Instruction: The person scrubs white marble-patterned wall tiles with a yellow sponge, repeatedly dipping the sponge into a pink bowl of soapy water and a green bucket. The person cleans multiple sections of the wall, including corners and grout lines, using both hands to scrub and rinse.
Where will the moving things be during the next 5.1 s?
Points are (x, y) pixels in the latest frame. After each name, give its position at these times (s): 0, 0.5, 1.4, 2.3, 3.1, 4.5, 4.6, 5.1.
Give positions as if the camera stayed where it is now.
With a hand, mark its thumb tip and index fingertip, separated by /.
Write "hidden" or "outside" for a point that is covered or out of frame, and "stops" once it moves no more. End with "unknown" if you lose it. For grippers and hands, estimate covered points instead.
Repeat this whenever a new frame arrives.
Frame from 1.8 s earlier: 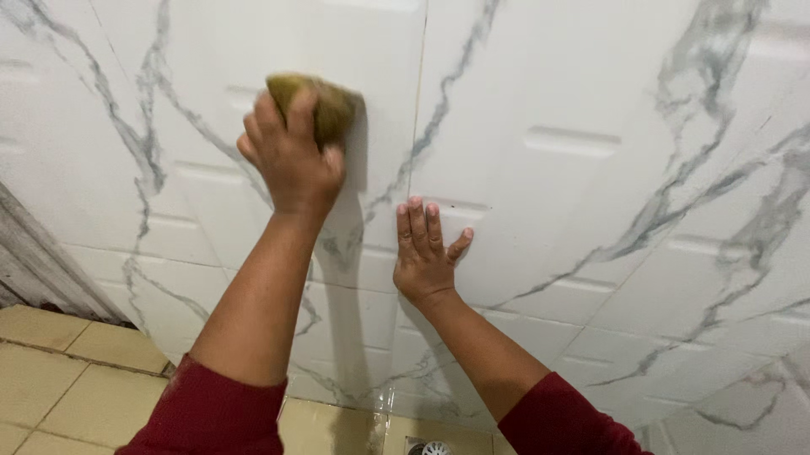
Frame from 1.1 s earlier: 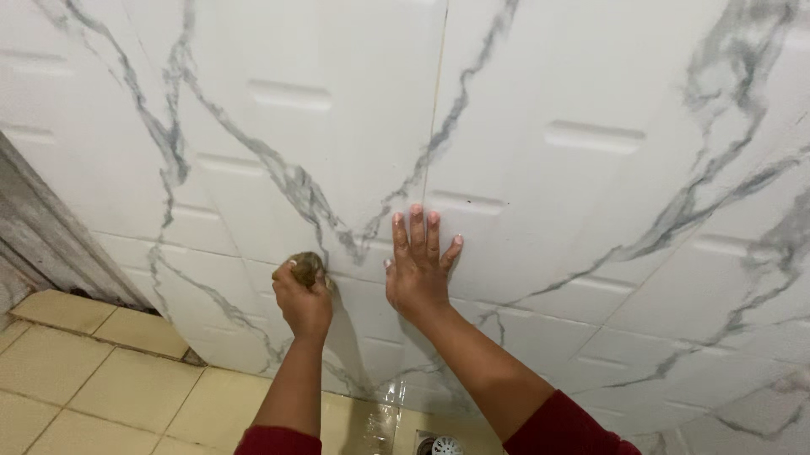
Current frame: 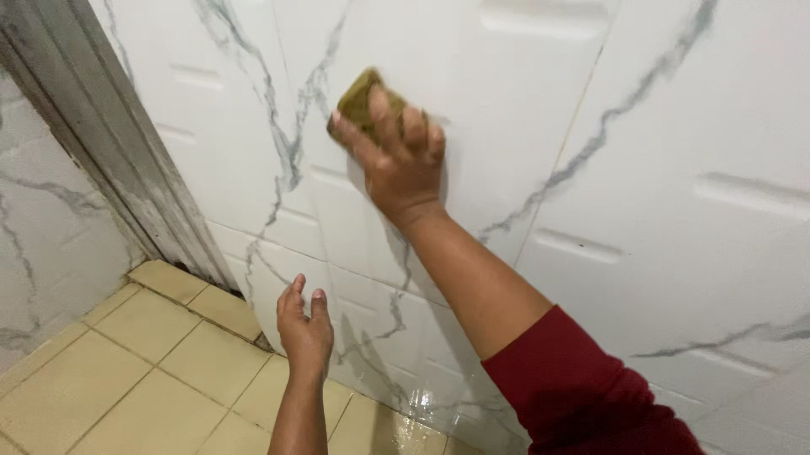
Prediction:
yellow sponge: (370, 109) (387, 281) (368, 123) (324, 220) (334, 262) (308, 249) (292, 216) (256, 126)
left hand: (320, 291)/(304, 276) (327, 332)/(310, 307) (344, 292)/(326, 256) (287, 304)/(276, 271) (296, 303)/(279, 272) (261, 301)/(246, 270) stops
right hand: (361, 140)/(340, 122) (388, 307)/(376, 300) (374, 157)/(355, 154) (334, 232)/(316, 234) (337, 282)/(329, 278) (318, 270)/(310, 272) (304, 229)/(292, 232) (265, 158)/(247, 156)

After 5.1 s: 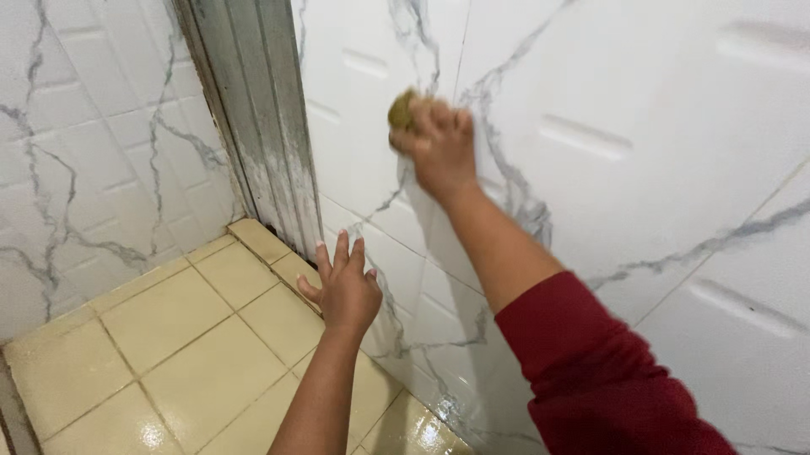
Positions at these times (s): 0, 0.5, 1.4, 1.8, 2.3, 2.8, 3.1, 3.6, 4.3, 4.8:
yellow sponge: (409, 115) (403, 228) (356, 289) (395, 289) (392, 243) (392, 170) (340, 140) (369, 176) (345, 154) (373, 157)
left hand: (369, 275)/(359, 244) (357, 304)/(350, 273) (348, 271)/(331, 269) (387, 271)/(371, 273) (392, 229)/(364, 229) (407, 175)/(398, 160) (339, 129)/(316, 124) (373, 180)/(366, 164) (356, 143)/(335, 132) (377, 154)/(362, 141)
right hand: (408, 146)/(394, 142) (408, 252)/(399, 249) (362, 267)/(360, 268) (430, 222)/(414, 191) (431, 136)/(410, 102) (412, 129)/(395, 89) (416, 136)/(396, 98) (407, 189)/(392, 150) (408, 197)/(388, 158) (401, 195)/(390, 160)

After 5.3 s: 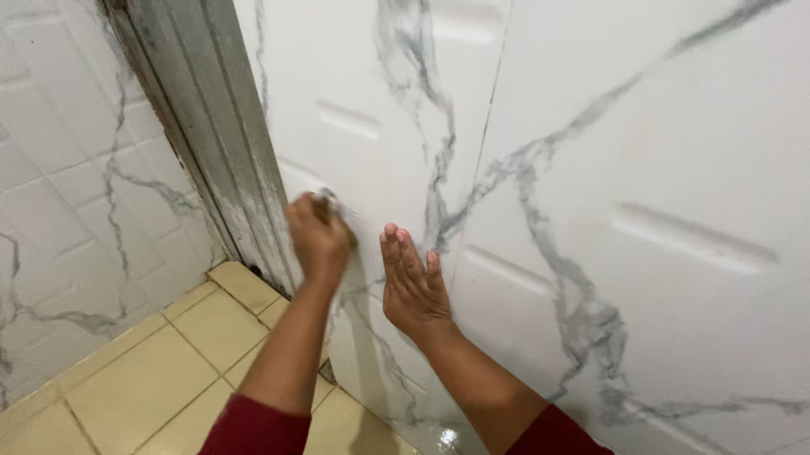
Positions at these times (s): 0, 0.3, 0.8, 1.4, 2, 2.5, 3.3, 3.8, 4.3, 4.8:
yellow sponge: (329, 215) (346, 222) (322, 264) (292, 169) (362, 306) (368, 292) (361, 289) (339, 171) (362, 288) (389, 221)
left hand: (338, 215)/(322, 201) (347, 215)/(333, 200) (313, 248)/(302, 246) (287, 158)/(267, 150) (368, 302)/(357, 301) (336, 298)/(351, 280) (328, 333)/(302, 308) (344, 351)/(321, 321) (333, 340)/(310, 309) (357, 344)/(335, 310)
right hand: (399, 274)/(389, 233) (394, 274)/(387, 234) (394, 273)/(385, 235) (400, 275)/(383, 239) (396, 318)/(386, 279) (371, 312)/(376, 262) (368, 311)/(349, 290) (347, 208)/(326, 196) (367, 312)/(353, 292) (396, 253)/(372, 245)

